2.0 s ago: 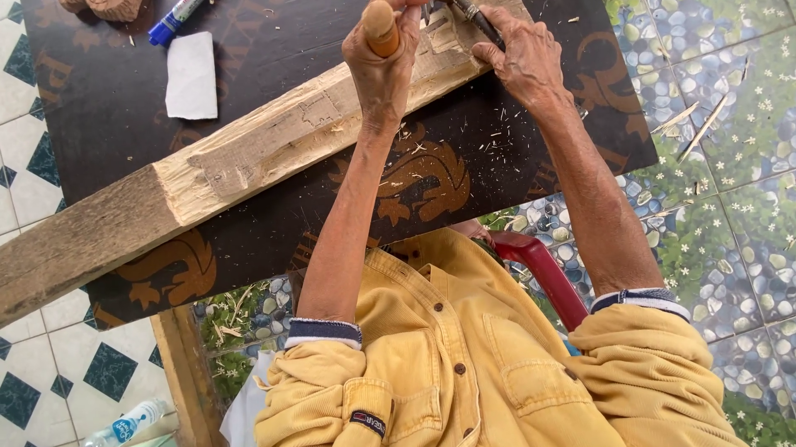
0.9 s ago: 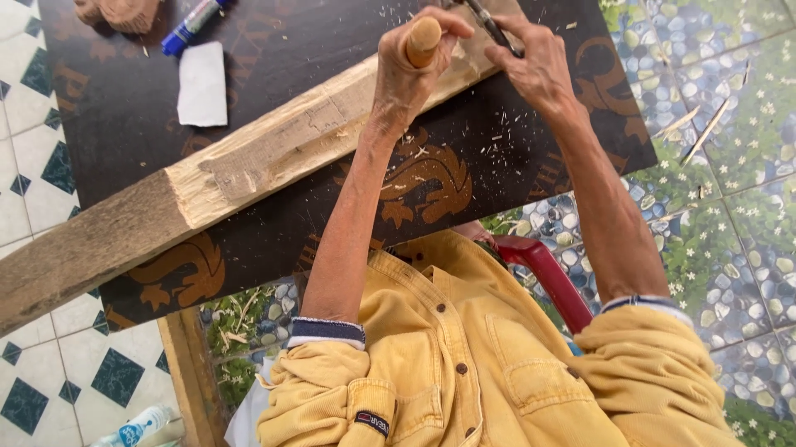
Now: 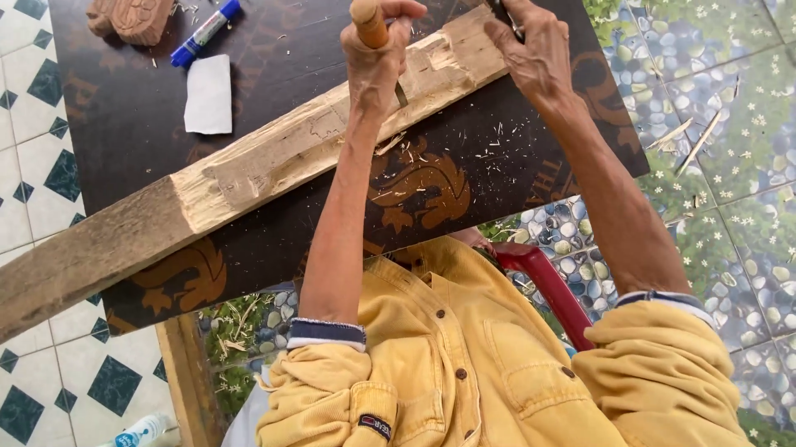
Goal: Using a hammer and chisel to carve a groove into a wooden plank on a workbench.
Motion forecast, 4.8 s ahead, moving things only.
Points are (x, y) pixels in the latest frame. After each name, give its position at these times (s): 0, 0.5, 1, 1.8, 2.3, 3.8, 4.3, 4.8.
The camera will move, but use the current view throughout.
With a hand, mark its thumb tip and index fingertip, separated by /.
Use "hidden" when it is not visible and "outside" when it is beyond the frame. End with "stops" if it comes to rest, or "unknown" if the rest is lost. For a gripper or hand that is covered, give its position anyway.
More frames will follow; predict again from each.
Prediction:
wooden-handled chisel: (378, 43) (365, 76) (391, 79) (365, 128) (373, 148) (391, 165) (392, 176) (250, 227)
claw hammer: (512, 22) (479, 52) (481, 53) (481, 52) (482, 51) (480, 51) stops
left hand: (409, 23)/(417, 16) (344, 23)/(348, 50) (388, 21)/(390, 25) (390, 113)/(385, 118) (397, 129)/(391, 130) (414, 148)/(417, 111) (423, 164)/(420, 149) (274, 208)/(252, 177)
right hand: (481, 24)/outside (461, 67)/(465, 19) (462, 63)/(468, 20) (463, 64)/(452, 23) (462, 63)/(454, 21) (469, 56)/(454, 22) (471, 56)/(453, 21) (458, 60)/(499, 34)

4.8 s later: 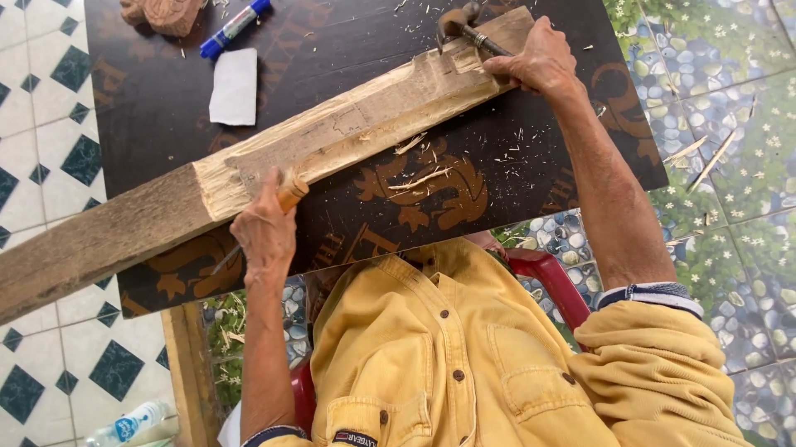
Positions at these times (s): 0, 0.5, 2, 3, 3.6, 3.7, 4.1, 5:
wooden-handled chisel: (269, 217) (260, 228) (363, 157) (379, 156) (470, 87) (456, 96) (391, 125) (510, 93)
claw hammer: (504, 53) (521, 76) (520, 95) (523, 99) (561, 103) (572, 114) (556, 131) (554, 128)
long carved wooden plank: (271, 161) (276, 176) (288, 172) stops
left hand: (293, 200)/(275, 168) (281, 214)/(267, 181) (361, 159)/(353, 150) (395, 157)/(386, 146) (488, 103)/(479, 77) (472, 107)/(459, 79) (402, 126)/(383, 105) (527, 110)/(510, 74)
right hand: (486, 64)/(529, 42) (503, 93)/(546, 76) (502, 102)/(535, 61) (505, 107)/(528, 65) (559, 112)/(556, 88) (569, 121)/(565, 96) (556, 138)/(553, 127) (557, 143)/(550, 136)

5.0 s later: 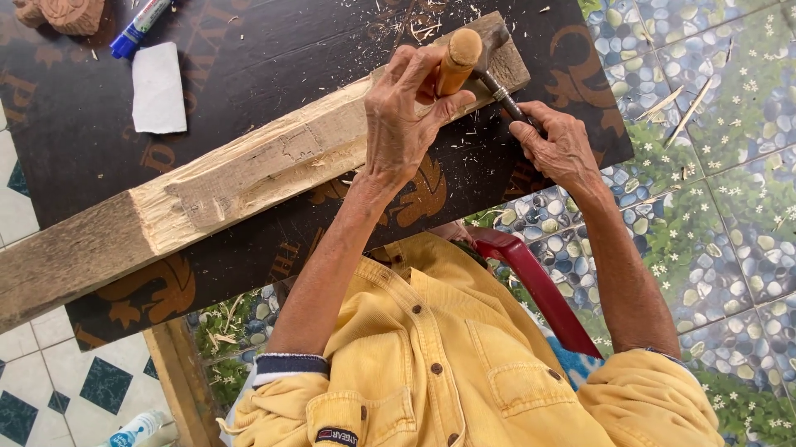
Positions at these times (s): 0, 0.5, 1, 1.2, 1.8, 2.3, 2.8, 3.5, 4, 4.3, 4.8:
wooden-handled chisel: (450, 77) (438, 84) (310, 141) (316, 145) (322, 158) (308, 151) (324, 143) (311, 145) (348, 138) (320, 139) (328, 140)
left hand: (472, 94)/(447, 56) (455, 100)/(431, 69) (302, 138)/(284, 126) (303, 144)/(289, 136) (284, 157)/(281, 149) (278, 156)/(264, 139) (300, 153)/(276, 121) (304, 139)/(281, 126) (337, 129)/(317, 122) (313, 134)/(288, 127) (318, 134)/(297, 127)

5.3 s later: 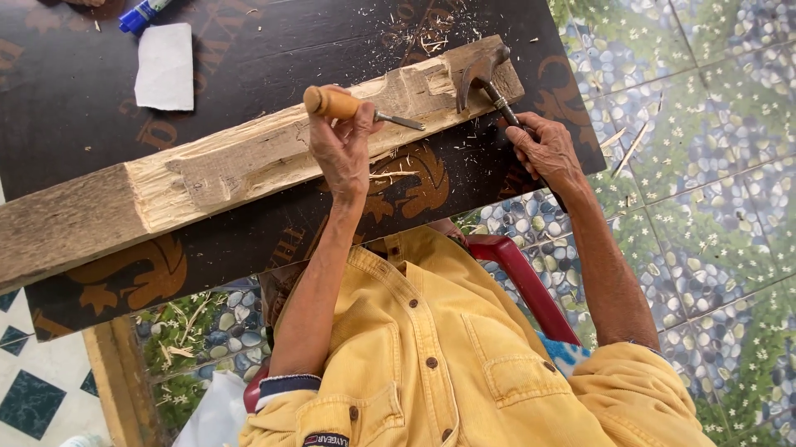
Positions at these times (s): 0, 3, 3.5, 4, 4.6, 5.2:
wooden-handled chisel: (356, 110) (355, 128) (357, 128) (356, 128) (361, 129) (325, 108)
claw hammer: (507, 112) (295, 94) (302, 88) (309, 83) (398, 63) (464, 81)
left hand: (367, 104)/(340, 92) (353, 128)/(345, 115) (358, 130)/(353, 115) (354, 129)/(351, 117) (357, 129)/(357, 115) (343, 108)/(323, 85)
right hand: (510, 127)/(505, 125) (346, 42)/(369, 57) unknown

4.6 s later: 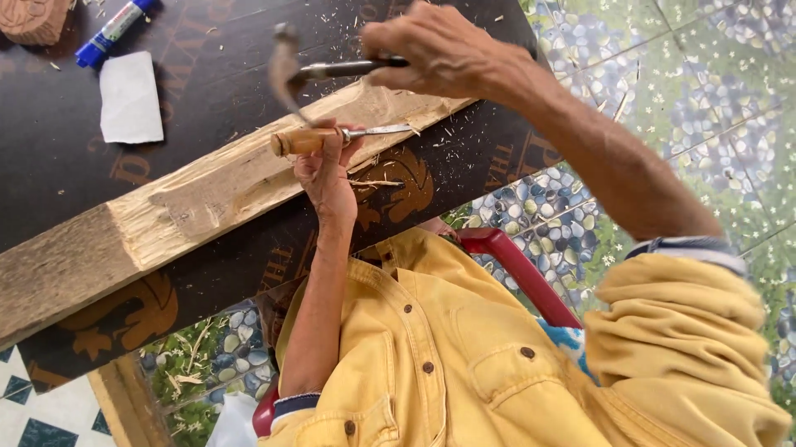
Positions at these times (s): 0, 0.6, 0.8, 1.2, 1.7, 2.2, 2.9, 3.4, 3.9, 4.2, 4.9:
wooden-handled chisel: (338, 137) (299, 120) (278, 127) (270, 132) (269, 130) (269, 133) (271, 130) (271, 132) (271, 135) (275, 142) (301, 144)
claw hammer: (367, 66) (438, 75) (438, 71) (438, 71) (438, 71) (438, 71) (438, 71) (438, 71) (438, 71) (438, 72) (436, 96)
left hand: (334, 138)/(332, 123) (318, 117)/(294, 97) (306, 119)/(287, 106) (304, 113)/(286, 104) (300, 114)/(286, 105) (302, 115)/(289, 114) (307, 117)/(290, 113) (306, 118)/(291, 112) (312, 120)/(289, 114) (305, 133)/(285, 128) (324, 141)/(300, 117)
right hand: (373, 77)/(388, 67) (433, 84)/(440, 62) (417, 105)/(434, 102) (400, 116)/(417, 113) (412, 118)/(419, 115) (431, 123)/(439, 122) (417, 124)/(422, 126) (416, 119)/(419, 117) (421, 98)/(427, 99) (461, 52)/(474, 49) (463, 83)/(481, 68)

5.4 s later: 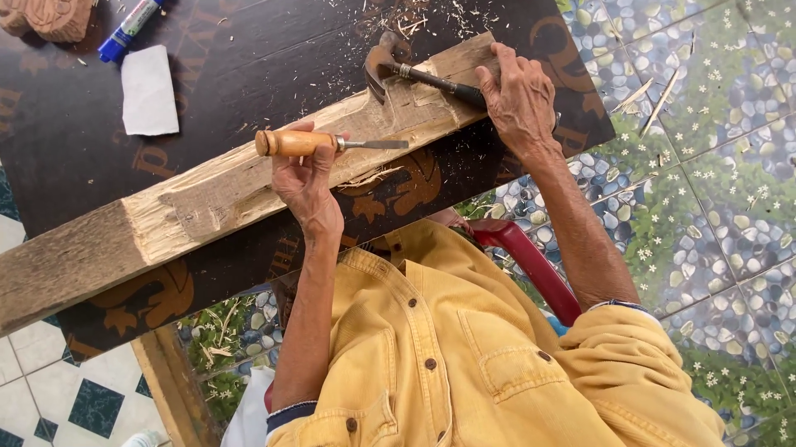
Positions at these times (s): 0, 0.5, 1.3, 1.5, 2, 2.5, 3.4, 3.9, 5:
wooden-handled chisel: (328, 144) (334, 146) (339, 161) (338, 163) (323, 170) (330, 173) (329, 179) (335, 176) (339, 178)
claw hammer: (448, 86) (447, 86) (432, 78) (361, 92) (292, 142) (345, 125) (275, 153) (263, 169) (297, 140)
left hand: (326, 145)/(311, 128) (328, 147)/(314, 134) (329, 164)/(334, 152) (333, 166)/(336, 154) (319, 170)/(311, 153) (335, 176)/(322, 166) (335, 176)/(332, 164) (349, 173)/(339, 168) (344, 180)/(340, 171)
right hand: (480, 69)/(496, 47) (483, 71)/(494, 48) (439, 82)/(434, 71) (356, 98)/(356, 80) (300, 144)/(298, 128) (354, 132)/(351, 110) (276, 151)/(280, 140) (259, 175)/(268, 164) (289, 138)/(301, 140)

